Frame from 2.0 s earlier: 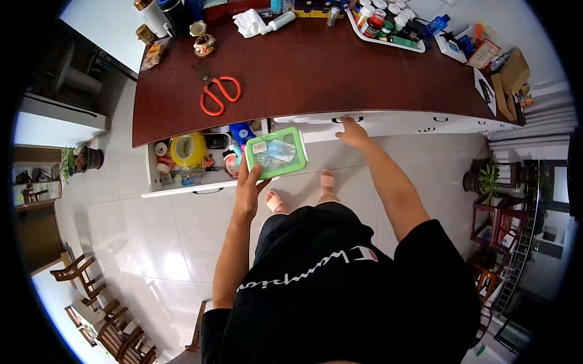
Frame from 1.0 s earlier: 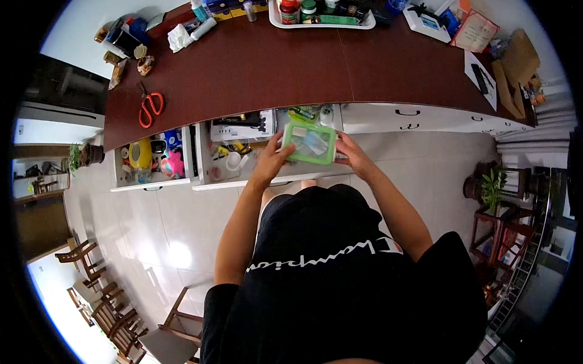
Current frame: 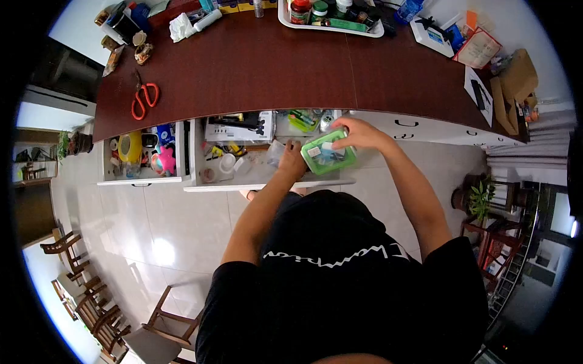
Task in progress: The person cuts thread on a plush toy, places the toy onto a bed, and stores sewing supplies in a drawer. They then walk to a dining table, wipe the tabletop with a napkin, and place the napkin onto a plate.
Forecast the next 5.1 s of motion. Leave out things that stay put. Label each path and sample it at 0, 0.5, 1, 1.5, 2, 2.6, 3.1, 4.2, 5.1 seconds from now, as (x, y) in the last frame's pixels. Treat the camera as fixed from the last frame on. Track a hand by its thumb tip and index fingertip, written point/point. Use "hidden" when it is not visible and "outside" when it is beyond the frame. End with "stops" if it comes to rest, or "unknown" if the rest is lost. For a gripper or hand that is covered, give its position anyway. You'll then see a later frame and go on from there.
green-lidded plastic box: (329, 152) (324, 150) (324, 154) (324, 168) (322, 166) (322, 163) (320, 146) hidden hidden
wide white drawer: (271, 152) (271, 152) (271, 152) (271, 152) (271, 152) (271, 152) (261, 146) (233, 121) (233, 121)
red-handled scissors: (143, 96) (143, 96) (143, 96) (143, 96) (143, 96) (143, 96) (143, 96) (139, 96) (136, 162)
clear round plastic container: (281, 155) (278, 155) (279, 161) (284, 168) (283, 168) (283, 165) (271, 155) hidden hidden
left hand: (304, 161)/(305, 149) (303, 170)/(303, 152) (299, 174)/(300, 158) (284, 181)/(289, 167) (284, 182)/(287, 172) (292, 161)/(293, 151) (264, 182)/(254, 151) (144, 179)/(143, 177) (152, 179)/(149, 177)
right hand: (335, 145)/(335, 125) (326, 144)/(319, 124) (325, 149)/(313, 129) (323, 161)/(306, 146) (315, 162)/(303, 145) (305, 168)/(301, 146) (286, 158)/(279, 135) (135, 106)/(146, 86) (138, 160)/(136, 154)

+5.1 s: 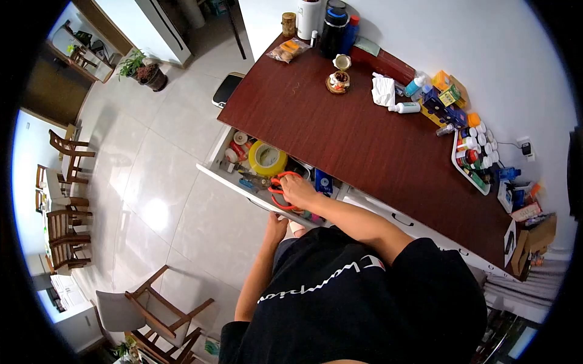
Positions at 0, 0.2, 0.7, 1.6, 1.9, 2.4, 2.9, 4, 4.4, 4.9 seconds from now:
small white drawer: (270, 176) (271, 174) (282, 161) hidden hidden hidden hidden hidden hidden hidden
left hand: (288, 214)/(279, 206) (290, 214)/(278, 209) (308, 179)/(297, 172) (172, 226)/(171, 223) (151, 221)/(154, 219) (136, 256)/(139, 255) (97, 227)/(99, 228) (67, 204)/(69, 204) (54, 192)/(56, 193) (48, 198)/(50, 198)
right hand: (285, 188)/(285, 180) (284, 187)/(284, 181) (305, 132)/(303, 120) (227, 201)/(229, 196) (191, 194)/(194, 191) (126, 173)/(130, 171) (102, 172)/(105, 171) (71, 165)/(73, 165) (66, 164)/(66, 163) (58, 177)/(58, 177)

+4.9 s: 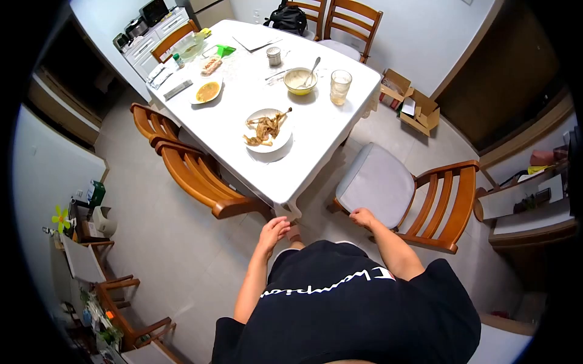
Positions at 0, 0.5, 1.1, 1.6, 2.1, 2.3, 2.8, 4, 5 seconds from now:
white plate with chicken bones: (268, 130) (268, 130) (267, 129) (248, 144) (240, 158) (245, 148) (253, 149) (258, 151) (257, 152)
white paper napkin: (272, 155) (272, 155) (272, 155) (272, 155) (283, 141) (278, 129) (281, 113) (308, 111) (300, 103)
left hand: (284, 219)/(286, 216) (263, 154)/(264, 155) (263, 148)/(262, 146) (243, 166)/(243, 163) (236, 182)/(237, 179) (241, 172)/(241, 169) (245, 173)/(245, 168) (250, 176)/(250, 175) (252, 177)/(251, 175)
right hand: (350, 214)/(350, 216) (308, 146)/(307, 148) (308, 126)/(307, 127) (281, 123)/(275, 113) (276, 134)/(273, 126) (279, 123)/(277, 117) (293, 113)/(288, 107) (312, 114)/(308, 106) (302, 105)/(301, 97)

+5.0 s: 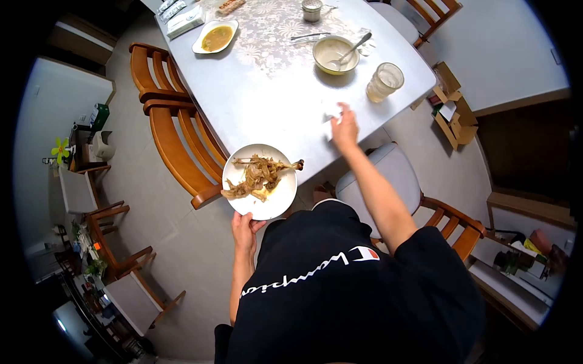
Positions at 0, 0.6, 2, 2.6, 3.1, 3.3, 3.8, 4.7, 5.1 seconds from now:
white plate with chicken bones: (260, 182) (259, 183) (257, 156) (265, 134) (256, 128) (258, 127) stops
white paper napkin: (333, 117) (293, 128) (315, 153) (289, 113) (342, 102) (342, 105) (340, 98) (303, 170) (326, 147)
left hand: (249, 209)/(249, 199) (250, 211)/(250, 202) (242, 182)/(245, 173) (251, 160)/(254, 152) (243, 156)/(245, 147) stops
right hand: (335, 116)/(338, 103) (296, 130)/(291, 116) (322, 169)/(310, 156) (281, 131)/(281, 108) (331, 112)/(339, 96) (333, 113)/(339, 97) (330, 102)/(335, 88) (300, 164)/(283, 147) (324, 142)/(304, 125)

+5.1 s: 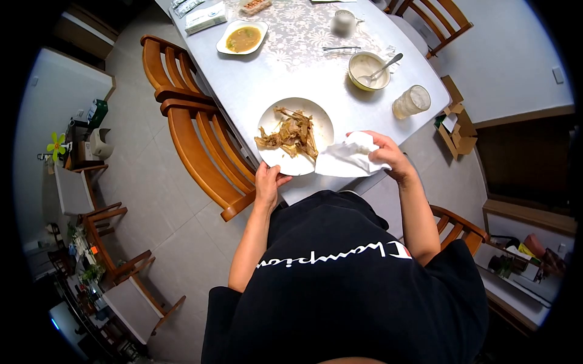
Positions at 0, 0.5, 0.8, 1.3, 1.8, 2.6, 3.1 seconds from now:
white plate with chicken bones: (296, 136) (302, 139) (302, 138) (300, 140) (305, 140) (292, 141) (306, 122)
white paper napkin: (350, 157) (367, 126) (370, 119) (346, 110) (293, 141) (279, 145) (279, 145)
left hand: (277, 162)/(279, 154) (282, 162)/(282, 153) (283, 162)/(284, 153) (281, 164)/(285, 158) (289, 165)/(291, 156) (279, 166)/(279, 156) (294, 145)/(293, 138)
right hand: (373, 154)/(351, 136) (374, 132)/(373, 115) (376, 125)/(378, 110) (360, 128)/(365, 105) (310, 152)/(307, 126) (387, 77)/(400, 76) (405, 52)/(402, 43)

